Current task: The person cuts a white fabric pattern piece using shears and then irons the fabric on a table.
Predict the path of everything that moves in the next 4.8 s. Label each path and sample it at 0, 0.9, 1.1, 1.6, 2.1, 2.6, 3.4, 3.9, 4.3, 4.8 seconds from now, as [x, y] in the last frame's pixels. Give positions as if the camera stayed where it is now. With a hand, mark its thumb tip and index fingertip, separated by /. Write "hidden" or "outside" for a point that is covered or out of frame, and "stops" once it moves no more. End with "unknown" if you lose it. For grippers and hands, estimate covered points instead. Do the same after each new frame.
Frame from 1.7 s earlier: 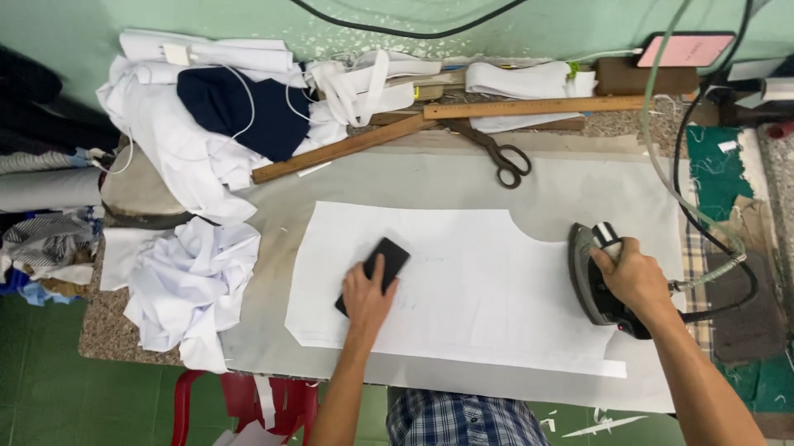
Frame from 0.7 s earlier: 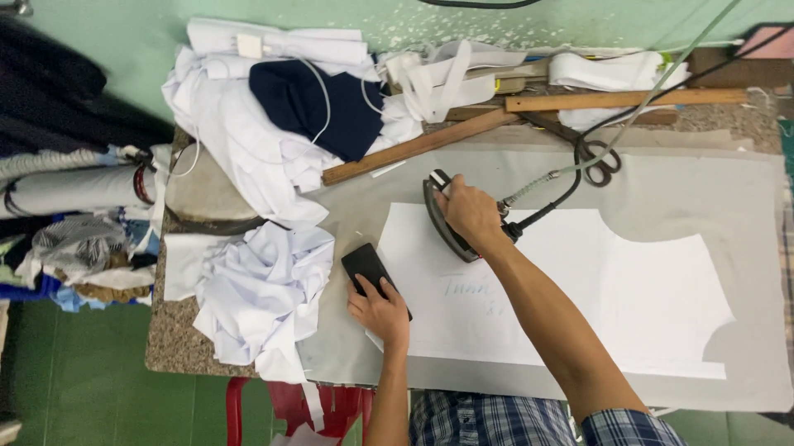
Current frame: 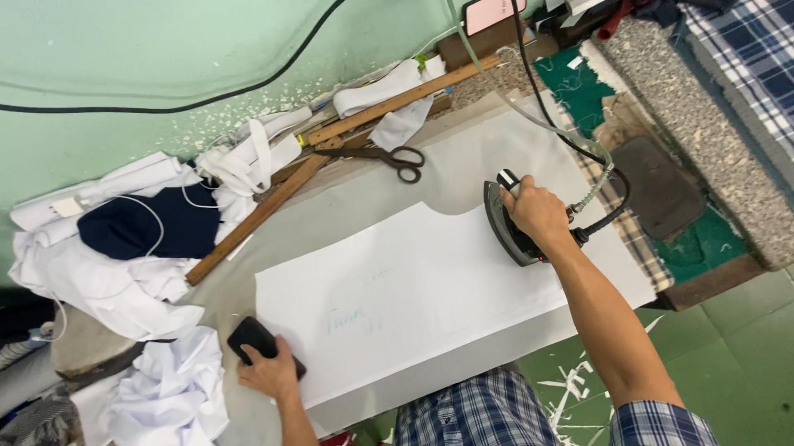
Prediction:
steam iron with hose: [522, 221] [548, 219] [448, 260] [372, 323] [510, 267] [581, 191] [595, 190] [418, 245] [246, 317] [293, 253]
black rectangular weight block: [264, 349] [331, 329] [290, 346] [285, 341] [299, 339] [492, 279] [444, 281] [259, 350] [244, 356] [247, 353]
left hand: [279, 335]/[240, 344] [351, 323]/[328, 309] [299, 341]/[288, 330] [293, 340]/[282, 327] [315, 339]/[290, 325] [493, 303]/[498, 268] [444, 303]/[436, 269] [282, 342]/[251, 347] [269, 352]/[250, 354] [268, 353]/[251, 355]
right hand: [502, 187]/[525, 197] [536, 197]/[549, 182] [449, 255]/[448, 224] [354, 350]/[360, 323] [474, 277]/[489, 260] [526, 189]/[544, 186] [545, 181]/[565, 173] [427, 237]/[438, 214] [259, 320]/[268, 301] [296, 237]/[319, 230]

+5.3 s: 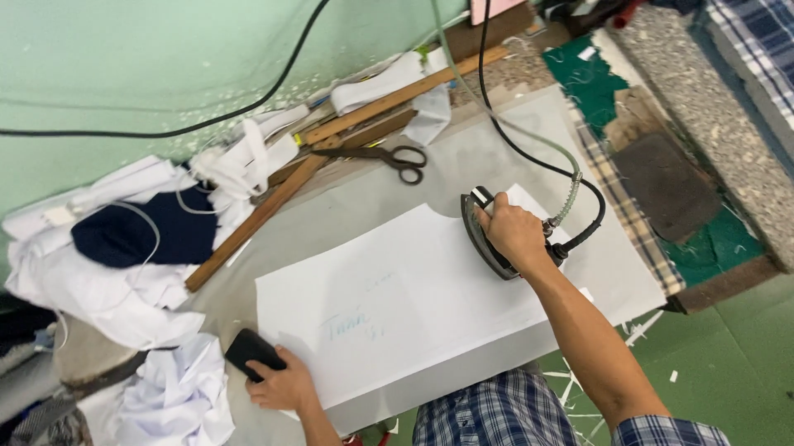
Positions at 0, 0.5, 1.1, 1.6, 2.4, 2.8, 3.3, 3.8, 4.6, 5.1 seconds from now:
steam iron with hose: [500, 234] [606, 222] [652, 177] [659, 179] stops
black rectangular weight block: [261, 359] [405, 289] [441, 260] [397, 248] stops
left hand: [277, 346]/[247, 364] [417, 306]/[397, 284] [453, 276]/[439, 252] [495, 320]/[473, 294] [281, 402]/[281, 407] [354, 334]/[336, 322] [395, 284]/[379, 263] [347, 420]/[334, 413] [310, 416]/[311, 406] [295, 396]/[289, 386]
right hand: [476, 208]/[501, 215] [588, 200]/[609, 196] [660, 214]/[682, 167] [496, 299]/[494, 272] [507, 297]/[508, 267] [508, 293]/[512, 270] [502, 299]/[508, 276] [507, 306]/[506, 283] [552, 303]/[548, 301] [565, 274]/[566, 257]

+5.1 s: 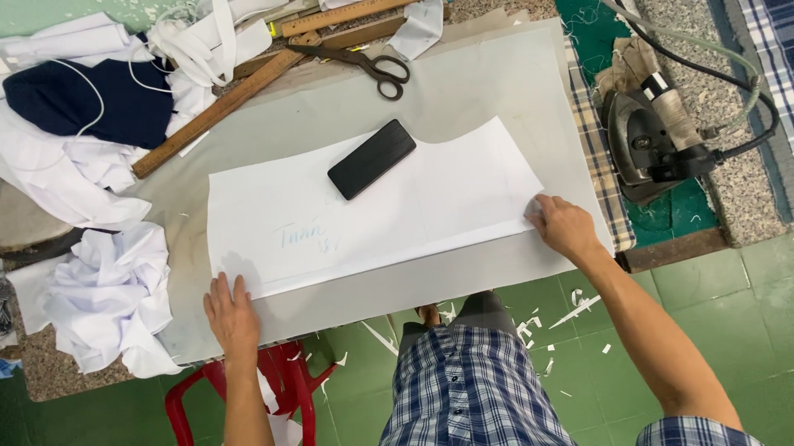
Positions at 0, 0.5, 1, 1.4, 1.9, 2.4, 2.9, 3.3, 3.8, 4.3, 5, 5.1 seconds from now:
steam iron with hose: [648, 138] [648, 138] [648, 138] [648, 138] [648, 138] [648, 138] [648, 138] [652, 134] [654, 143] [588, 205] [584, 214] [584, 215]
left hand: [243, 292]/[239, 280] [403, 294]/[366, 286] [520, 275]/[483, 256] [578, 296]/[561, 286] [535, 237]/[502, 213] [537, 239]/[503, 215] [540, 246]/[504, 221] [537, 243]/[503, 219] [537, 244]/[505, 219] [539, 243]/[508, 219] [487, 251]/[454, 230] [487, 253]/[453, 231]
right hand: [533, 217]/[538, 201] [556, 208]/[556, 212] [572, 226]/[560, 214] [570, 201]/[592, 210] [525, 216]/[527, 213] [531, 215]/[529, 203] [531, 218]/[528, 204] [667, 112]/[680, 119] [660, 147]/[659, 110] [580, 221]/[572, 192] [578, 232]/[568, 203] [578, 232]/[567, 203]

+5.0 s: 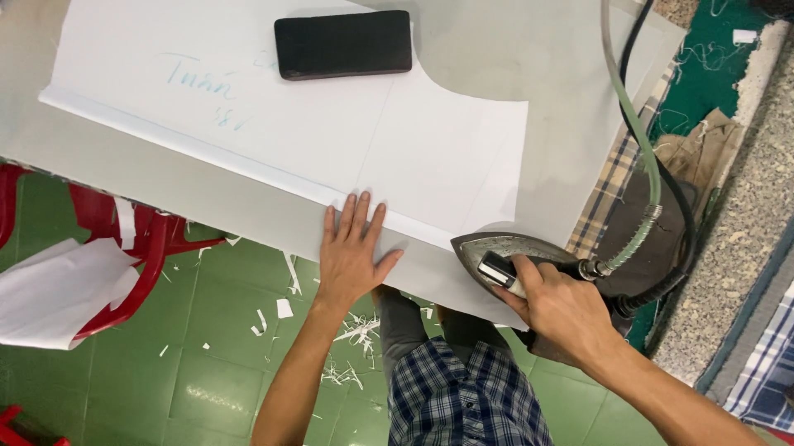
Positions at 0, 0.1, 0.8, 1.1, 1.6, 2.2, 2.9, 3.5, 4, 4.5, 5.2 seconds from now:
steam iron with hose: [524, 280] [523, 281] [486, 265] [469, 254] [469, 253] [414, 228] [418, 227] [371, 203] [378, 206] [477, 253] [396, 217]
left hand: [403, 248]/[384, 203] [402, 250]/[382, 203] [398, 248]/[379, 201] [346, 227]/[323, 181] [346, 226]/[321, 182] [322, 215]/[299, 169] [304, 209]/[280, 162] [272, 194]/[242, 147] [314, 215]/[285, 166] [348, 227]/[326, 176] [309, 211]/[288, 164]
right hand: [504, 293]/[517, 257] [504, 294]/[517, 256] [466, 277]/[479, 242] [439, 268]/[461, 233] [442, 268]/[461, 233] [378, 242]/[398, 207] [389, 244]/[403, 206] [334, 226]/[354, 188] [344, 223]/[359, 188] [454, 271]/[470, 234] [359, 231]/[380, 194]

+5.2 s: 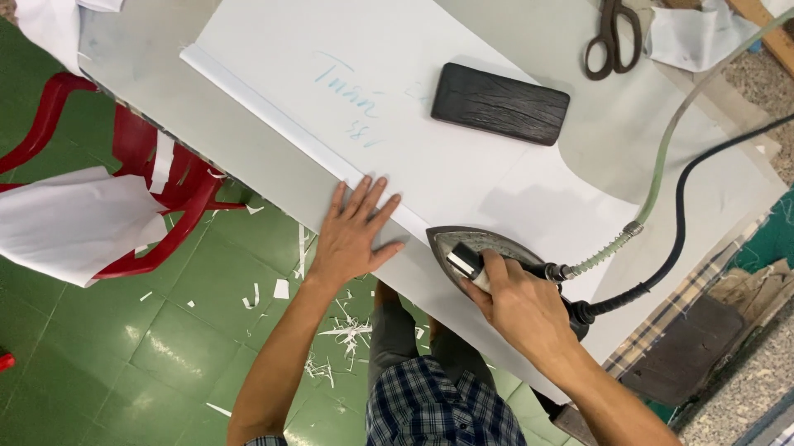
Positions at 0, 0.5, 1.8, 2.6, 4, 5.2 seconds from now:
steam iron with hose: [491, 275] [482, 267] [430, 236] [436, 235] [393, 204] [364, 176]
left hand: [406, 242]/[400, 192] [374, 218]/[365, 169] [334, 196]/[326, 157] [335, 190]/[329, 145] [305, 165]/[294, 117] [276, 141]/[262, 92]
right hand: [462, 284]/[490, 254] [459, 277]/[482, 249] [409, 252]/[425, 219] [430, 270]/[440, 220] [380, 230]/[393, 184] [338, 195]/[361, 158]

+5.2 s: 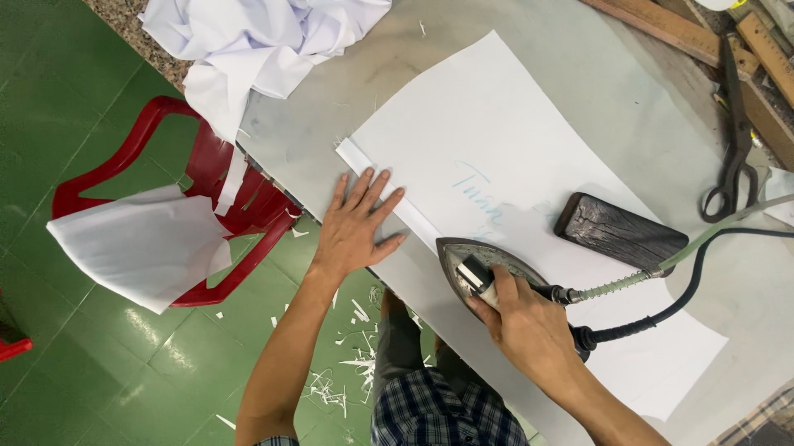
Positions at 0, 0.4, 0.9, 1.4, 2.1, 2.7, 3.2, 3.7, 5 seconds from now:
steam iron with hose: [499, 289] [480, 268] [475, 261] [467, 253] [450, 236] [438, 224] [433, 216] [434, 216] [387, 173]
left hand: [407, 232]/[404, 188] [407, 234]/[404, 190] [393, 220]/[391, 173] [393, 219]/[390, 172] [384, 208]/[380, 159] [383, 209]/[379, 159] [365, 187]/[357, 138] [366, 184]/[360, 138] [421, 232]/[354, 195]
right hand: [471, 302]/[496, 270] [452, 278]/[481, 251] [448, 275]/[471, 244] [444, 262]/[467, 238] [425, 245]/[450, 223] [414, 232]/[441, 210] [403, 228]/[433, 200] [402, 229]/[431, 200] [361, 167]/[380, 151]

